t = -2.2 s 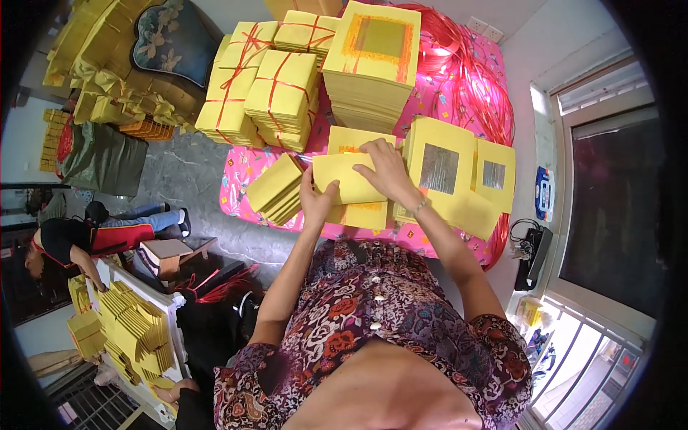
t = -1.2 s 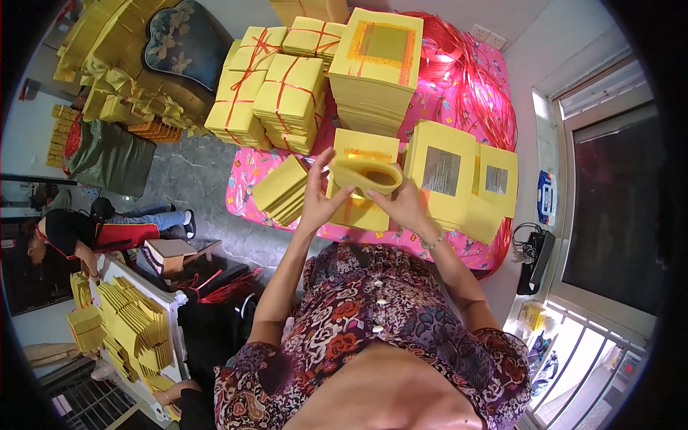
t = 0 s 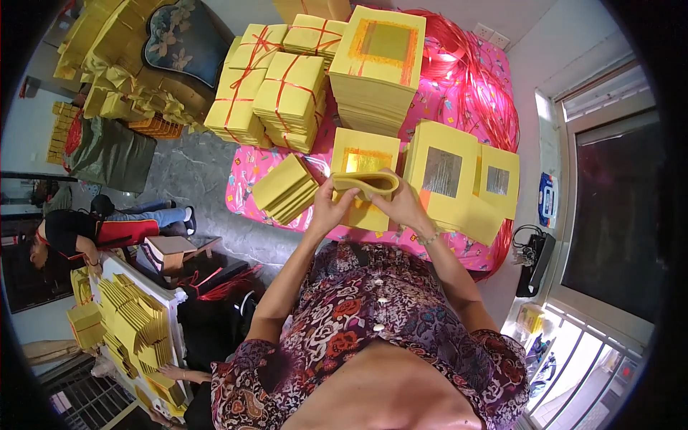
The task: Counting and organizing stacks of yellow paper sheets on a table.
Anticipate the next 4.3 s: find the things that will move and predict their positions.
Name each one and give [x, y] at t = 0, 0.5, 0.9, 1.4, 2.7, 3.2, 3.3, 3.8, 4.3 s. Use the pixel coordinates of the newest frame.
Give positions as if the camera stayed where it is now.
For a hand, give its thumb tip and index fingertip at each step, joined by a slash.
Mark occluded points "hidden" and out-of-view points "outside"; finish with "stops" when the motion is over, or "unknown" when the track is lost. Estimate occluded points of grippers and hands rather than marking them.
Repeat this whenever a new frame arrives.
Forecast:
bunch of yellow paper sheets with gold foil: [363, 184] [358, 193] [364, 183] [380, 189] [368, 192] [347, 192] [346, 192] [320, 188] [324, 218]
left hand: [355, 190]/[354, 181] [351, 200]/[348, 188] [360, 185]/[356, 170] [370, 189]/[361, 165] [354, 185]/[349, 165] [336, 187]/[332, 168] [333, 186]/[329, 168] [312, 182]/[310, 169] [319, 210]/[315, 192]
right hand: [370, 193]/[371, 179] [366, 204]/[364, 188] [375, 190]/[376, 167] [388, 193]/[386, 172] [383, 180]/[378, 179] [373, 191]/[370, 198] [368, 198]/[368, 204] [354, 198]/[360, 209] [351, 190]/[352, 191]

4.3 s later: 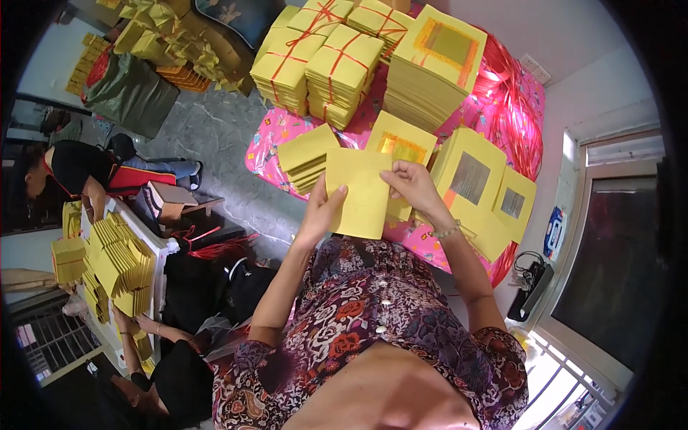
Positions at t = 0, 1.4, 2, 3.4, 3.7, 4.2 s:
bunch of yellow paper sheets with gold foil: [358, 192] [318, 159] [313, 154] [301, 146] stops
left hand: [345, 187]/[344, 168] [298, 153]/[291, 146] [323, 171]/[321, 152] [423, 213]/[434, 197] [424, 209]/[437, 196] [429, 199]/[431, 196]
right hand: [381, 175]/[381, 177] [345, 164]/[349, 163] [341, 162]/[345, 159] [461, 227]/[466, 216] [466, 221]/[467, 218] [468, 216]/[468, 217]

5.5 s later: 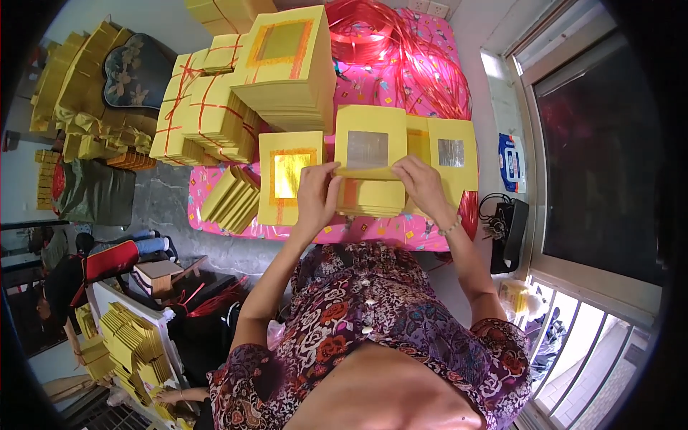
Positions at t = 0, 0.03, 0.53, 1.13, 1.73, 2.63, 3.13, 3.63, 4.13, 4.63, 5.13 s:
bunch of yellow paper sheets with silver foil: [369, 144] [369, 142] [373, 130] [372, 131] [372, 133] [371, 132] [368, 132] [365, 131] [361, 129] [377, 142] [436, 190]
left hand: [340, 178]/[338, 167] [340, 175]/[337, 161] [386, 171]/[387, 138] [385, 166]/[384, 134] [386, 171]/[384, 137] [383, 172]/[381, 137] [368, 171]/[367, 136] [357, 156]/[360, 131] [338, 137]/[319, 126] [344, 157]/[344, 147] [343, 170]/[344, 158]
right hand: [397, 170]/[401, 170] [398, 165]/[402, 165] [392, 110]/[399, 112] [367, 110]/[367, 111] [367, 113]/[366, 114] [385, 152]/[391, 149] [382, 152]/[389, 149] [373, 159]/[379, 142] [371, 157]/[375, 142] [405, 162]/[411, 151] [456, 204]/[460, 201]

